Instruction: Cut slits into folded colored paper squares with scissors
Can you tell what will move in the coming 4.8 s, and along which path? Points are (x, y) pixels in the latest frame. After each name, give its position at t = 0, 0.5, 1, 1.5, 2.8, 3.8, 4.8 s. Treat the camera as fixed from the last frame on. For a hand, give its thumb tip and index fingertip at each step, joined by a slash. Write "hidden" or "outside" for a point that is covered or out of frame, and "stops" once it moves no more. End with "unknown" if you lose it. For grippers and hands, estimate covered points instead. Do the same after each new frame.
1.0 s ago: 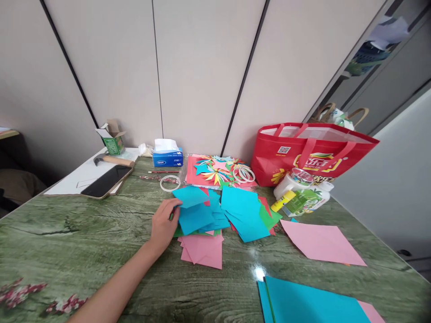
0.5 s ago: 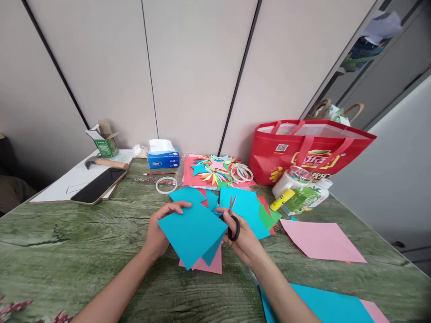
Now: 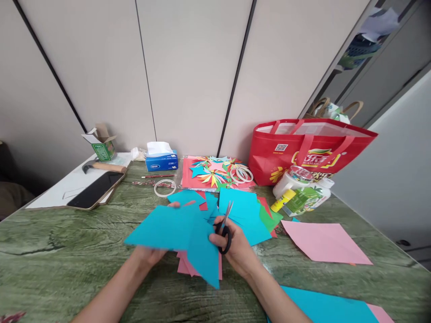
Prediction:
turquoise folded paper sheet: (183, 236) (205, 229) (209, 222) (208, 210) (200, 200) stops
black-handled scissors: (224, 230) (242, 219) (254, 211) (250, 213) (218, 239) stops
left hand: (168, 210)/(185, 205) (187, 222)/(191, 215) (181, 217)/(187, 212) (185, 219)/(187, 218) (188, 221)/(189, 214) (188, 222)/(189, 214) (186, 221)/(188, 218)
right hand: (211, 238)/(217, 225) (228, 225)/(232, 213) (240, 216)/(246, 205) (234, 219)/(241, 206) (211, 249)/(206, 236) stops

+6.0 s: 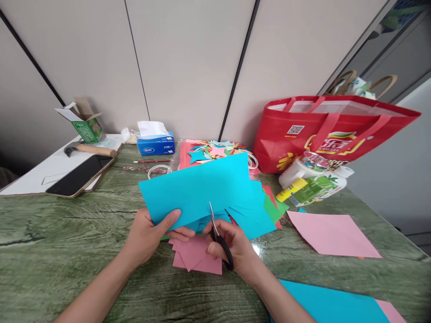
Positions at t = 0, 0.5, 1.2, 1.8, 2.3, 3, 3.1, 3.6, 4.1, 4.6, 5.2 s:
turquoise folded paper sheet: (196, 190) (196, 190) (200, 195) (200, 194) (202, 196) (203, 197) (203, 197) (203, 196) (202, 197) (194, 204) (197, 204)
left hand: (181, 215)/(184, 214) (182, 214)/(184, 214) (186, 217)/(188, 225) (185, 217)/(187, 224) (186, 219)/(187, 227) (187, 220)/(187, 227) (187, 220)/(187, 226) (187, 220)/(188, 229) (187, 220)/(190, 228) (187, 218)/(185, 233) (188, 219)/(183, 234)

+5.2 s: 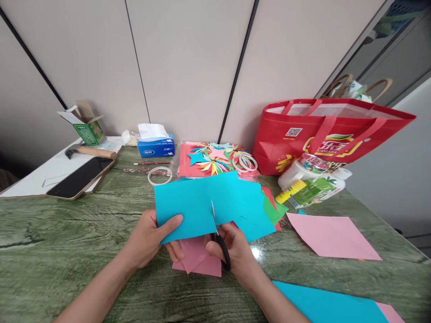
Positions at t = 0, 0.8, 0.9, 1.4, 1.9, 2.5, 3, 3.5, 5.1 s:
turquoise folded paper sheet: (197, 205) (196, 206) (196, 206) (196, 205) (196, 205) (198, 206) (197, 206) (192, 208) (182, 254)
black-handled scissors: (218, 236) (218, 235) (218, 235) (218, 235) (218, 235) (219, 235) (220, 234) (220, 234) (225, 245)
right hand: (203, 253)/(213, 240) (204, 249)/(209, 237) (204, 250)/(210, 238) (204, 244)/(213, 240) (204, 243)/(212, 239) (204, 244)/(216, 239) (205, 245)/(212, 237) (205, 247)/(214, 236) (218, 265)/(208, 248)

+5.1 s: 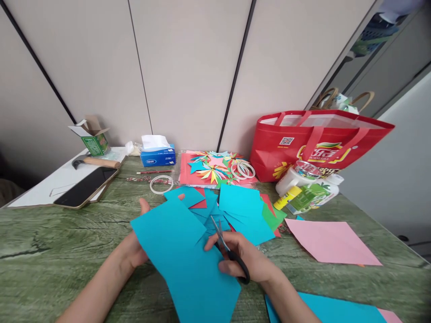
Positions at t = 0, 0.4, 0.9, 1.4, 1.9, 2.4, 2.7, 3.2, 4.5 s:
turquoise folded paper sheet: (185, 258) (203, 251) (196, 218) (206, 211) (178, 192) (179, 206) stops
black-handled scissors: (226, 249) (239, 238) (244, 220) (254, 216) (232, 232) (215, 242) stops
right hand: (220, 269)/(209, 253) (231, 252)/(222, 234) (230, 221)/(233, 208) (238, 215)/(247, 207) (219, 236)/(220, 218) (212, 257)/(204, 237) (215, 255)/(206, 236) (212, 253)/(205, 237) (207, 251)/(206, 238)

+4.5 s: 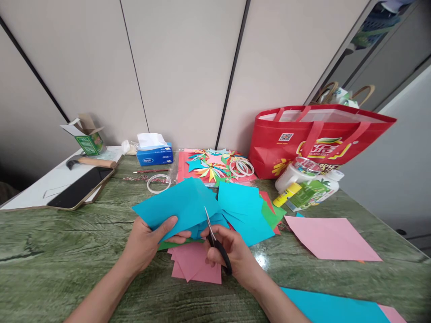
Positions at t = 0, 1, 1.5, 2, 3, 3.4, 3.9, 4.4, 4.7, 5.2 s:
left hand: (180, 219)/(176, 209) (180, 222)/(178, 210) (181, 222)/(180, 213) (181, 221)/(178, 209) (181, 225)/(183, 218) stops

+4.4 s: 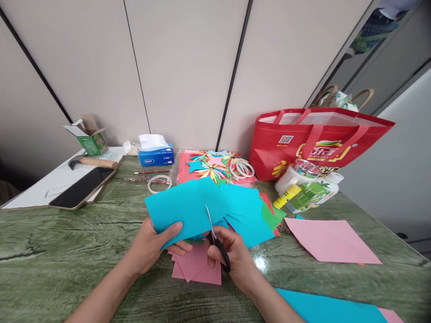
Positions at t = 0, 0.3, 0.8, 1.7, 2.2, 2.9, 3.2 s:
turquoise folded paper sheet: (186, 210) (187, 208) (186, 208) (185, 208) (176, 212) (182, 214) (178, 214)
black-handled scissors: (215, 237) (215, 237) (215, 237) (214, 237) (217, 237) (222, 233) (238, 223)
left hand: (184, 225)/(182, 220) (184, 226)/(183, 219) (183, 225)/(184, 220) (183, 226)/(183, 215) (181, 224)/(183, 220) (185, 225)/(183, 228) (183, 224)/(171, 206)
right hand: (205, 251)/(204, 240) (208, 250)/(203, 239) (207, 250)/(204, 240) (205, 251)/(203, 244) (208, 250)/(206, 236) (208, 242)/(213, 225) (241, 233)/(235, 219)

